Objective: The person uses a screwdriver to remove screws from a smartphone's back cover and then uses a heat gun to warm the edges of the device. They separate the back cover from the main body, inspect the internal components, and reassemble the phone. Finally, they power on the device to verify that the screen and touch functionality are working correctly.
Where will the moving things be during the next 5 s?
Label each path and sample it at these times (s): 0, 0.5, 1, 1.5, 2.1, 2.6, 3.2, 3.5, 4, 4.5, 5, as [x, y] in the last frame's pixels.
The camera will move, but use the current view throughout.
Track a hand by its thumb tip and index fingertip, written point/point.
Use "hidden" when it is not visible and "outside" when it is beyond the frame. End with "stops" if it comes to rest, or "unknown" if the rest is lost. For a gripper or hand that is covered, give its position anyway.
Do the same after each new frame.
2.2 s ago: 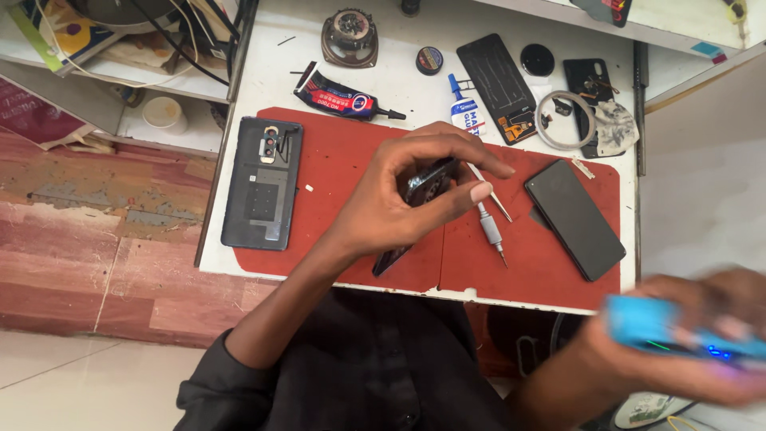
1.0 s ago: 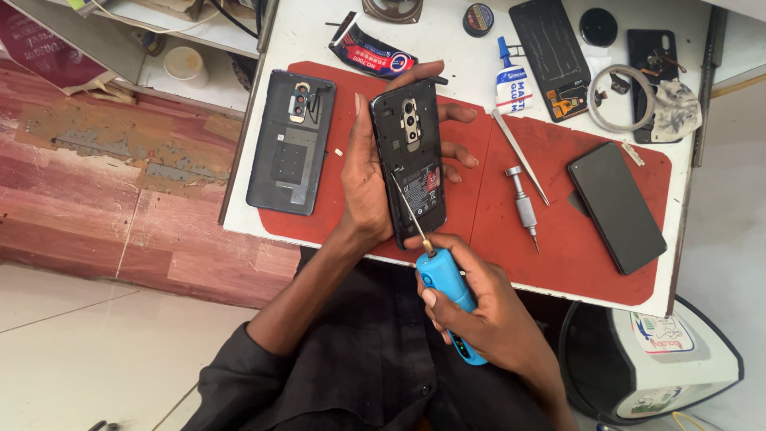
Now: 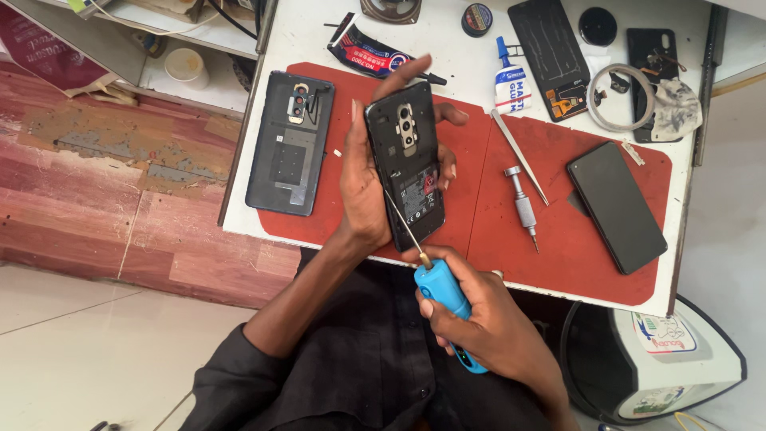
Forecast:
blue electric rotary tool with metal rod: [450, 314] [447, 313] [450, 330] [444, 321] [437, 303] [433, 302] [431, 291] [434, 295] [435, 290] [433, 287] [444, 290]
left hand: [345, 106]/[420, 72] [349, 114]/[427, 105] [344, 110]/[416, 100] [345, 111]/[418, 106] [350, 121]/[427, 121] stops
right hand: [421, 310]/[405, 259] [416, 307]/[403, 266] [423, 325]/[406, 288] [415, 315]/[401, 280] [409, 298]/[395, 263] [407, 296]/[392, 261] [404, 283]/[392, 252] [405, 288]/[392, 256] [407, 283]/[391, 249] [404, 281]/[392, 248] [425, 278]/[395, 251]

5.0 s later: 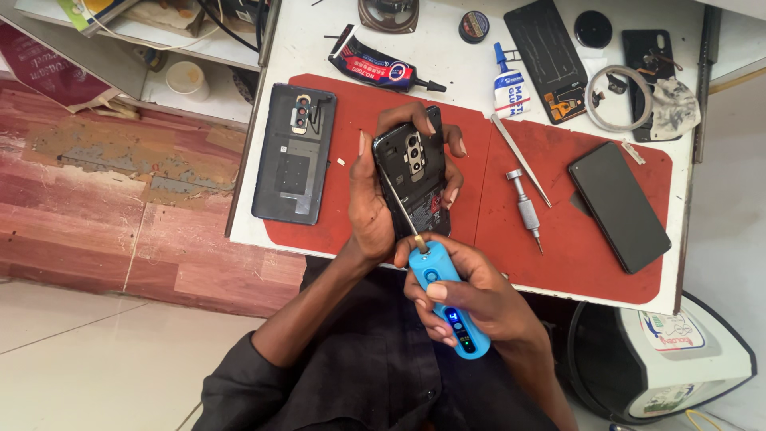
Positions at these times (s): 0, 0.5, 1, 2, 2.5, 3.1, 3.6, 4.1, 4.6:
blue electric rotary tool with metal rod: [449, 298] [457, 303] [449, 295] [478, 242] [487, 203] [497, 194] [510, 200] [451, 207] [451, 207]
left hand: [353, 142]/[424, 135] [342, 132]/[429, 132] [354, 137]/[434, 135] [434, 133]/[410, 96] [366, 126]/[329, 87] [134, 89]/[81, 66] [134, 79]/[89, 46] [16, 56]/outside [23, 95]/[19, 55]
right hand: [430, 287]/[400, 261] [442, 295]/[405, 260] [428, 284]/[398, 250] [442, 218]/[463, 186] [462, 192]/[501, 134] [480, 174]/[509, 137] [493, 166]/[528, 141] [371, 194]/[433, 151] [266, 173]/[302, 110]

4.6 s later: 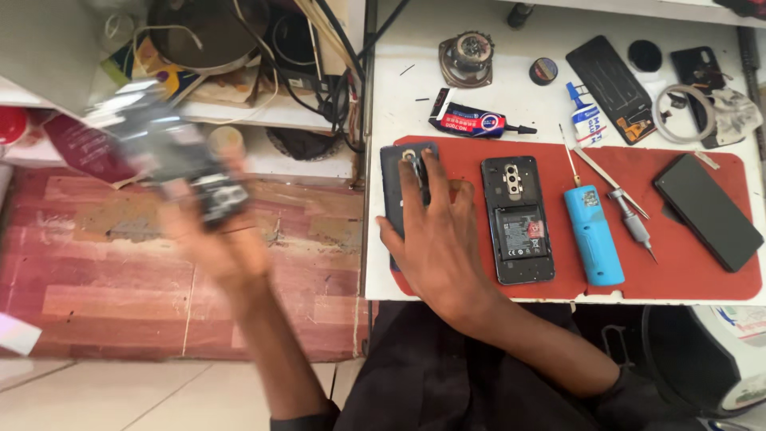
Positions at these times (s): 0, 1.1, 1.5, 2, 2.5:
black smartphone with exposed battery and cameras: [518, 219] [497, 223] [418, 200] stops
blue electric rotary tool with metal rod: [594, 235] [594, 235] [594, 235] [594, 235] [605, 201]
dark phone back cover with camera cutout: [410, 201] [503, 215] [423, 198] [422, 192] [422, 192]
phone screen assembly with open black frame: [171, 153] [326, 164] [317, 167] [324, 162] [466, 191]
left hand: [177, 192]/[158, 155] [320, 195]/[329, 169] [311, 199]/[321, 174] [315, 200]/[328, 172] [473, 231]/[461, 190]
right hand: [379, 223]/[407, 162] [470, 233]/[517, 170] [398, 218]/[437, 146] [471, 207]/[532, 150] [572, 204]/[603, 178]

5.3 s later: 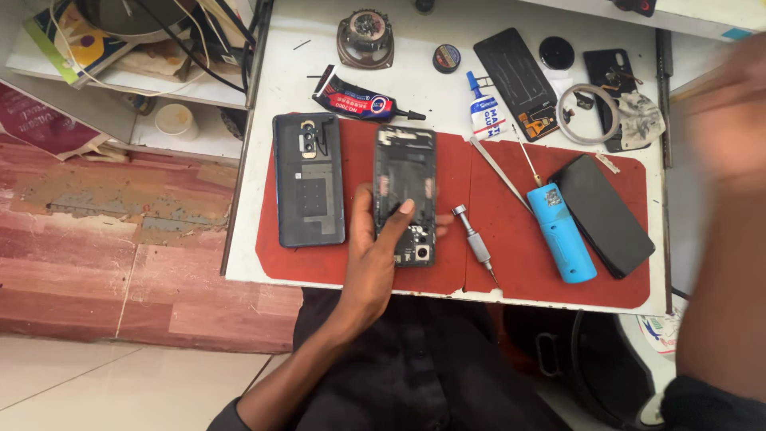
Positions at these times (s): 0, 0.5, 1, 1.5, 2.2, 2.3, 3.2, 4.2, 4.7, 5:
phone screen assembly with open black frame: [405, 196] [382, 193] [378, 191] [381, 192] [402, 197] [408, 201] [422, 203] [409, 206] stops
left hand: [408, 200]/[401, 193] [385, 202]/[379, 185] [384, 202]/[376, 186] [382, 202]/[379, 187] [398, 206]/[400, 195] [401, 207]/[404, 196] [396, 203]/[398, 160] [421, 213]/[379, 156] [426, 218]/[385, 164] [425, 220]/[383, 161]
right hand: outside [517, 73]/[429, 121] [500, 113]/[400, 120] [463, 195]/[464, 180] [486, 197]/[486, 193] [492, 200]/[488, 194] [475, 252]/[478, 228] [454, 258]/[460, 234] [450, 256]/[455, 236] [447, 257]/[451, 239]

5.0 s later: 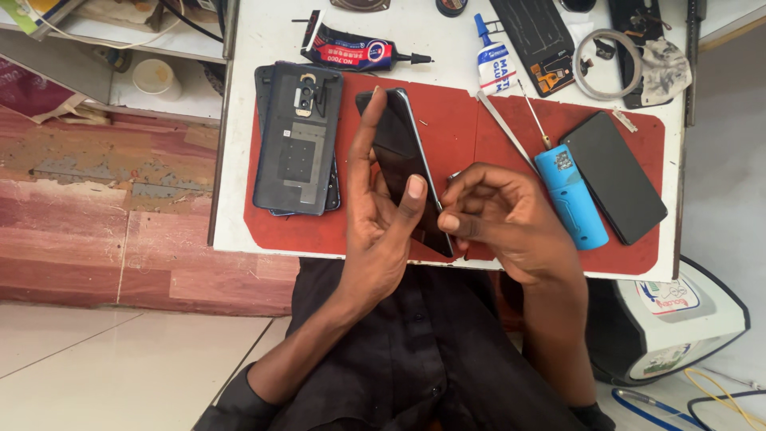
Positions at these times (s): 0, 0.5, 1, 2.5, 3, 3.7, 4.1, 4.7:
left hand: [422, 182]/[375, 114] [422, 180]/[375, 110] [424, 183]/[379, 115] [442, 178]/[396, 112] [443, 176]/[397, 109] [445, 180]/[400, 105] [435, 175]/[389, 106] [439, 192]/[377, 105]
right hand: [446, 224]/[451, 203] [455, 217]/[446, 200] [446, 217]/[444, 200] [454, 194]/[443, 189] [455, 191]/[442, 188] [455, 192]/[452, 192] [453, 192]/[446, 190] [440, 206]/[434, 192]

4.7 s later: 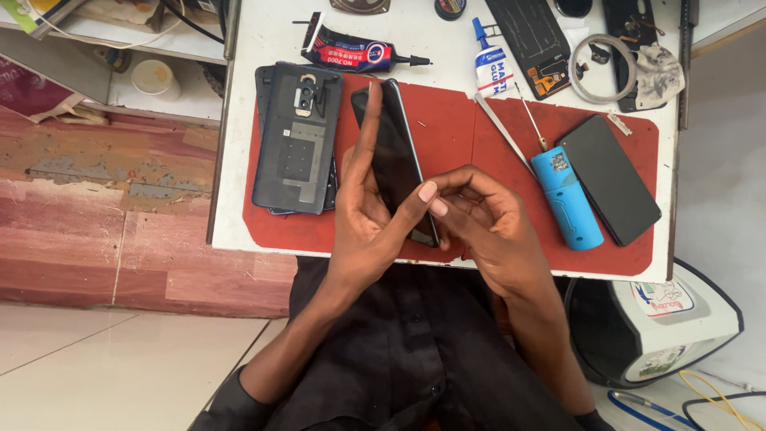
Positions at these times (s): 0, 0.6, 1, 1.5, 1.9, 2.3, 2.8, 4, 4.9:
phone screen assembly with open black frame: [396, 162] [394, 165] [396, 164] [401, 169] [406, 167] [403, 168] [401, 160] [481, 199] [458, 186]
left hand: [435, 191]/[374, 105] [428, 192]/[368, 106] [422, 188]/[376, 113] [429, 197]/[384, 118] [437, 200]/[393, 119] [433, 198]/[386, 119] [427, 190]/[345, 103] [450, 208]/[485, 151] [457, 244]/[441, 145]
right hand: [437, 205]/[431, 191] [433, 203]/[428, 194] [438, 202]/[432, 193] [444, 197]/[442, 200] [450, 197]/[447, 198] [447, 202]/[439, 196] [444, 214]/[442, 184] [502, 217]/[509, 171] [460, 244]/[491, 133]

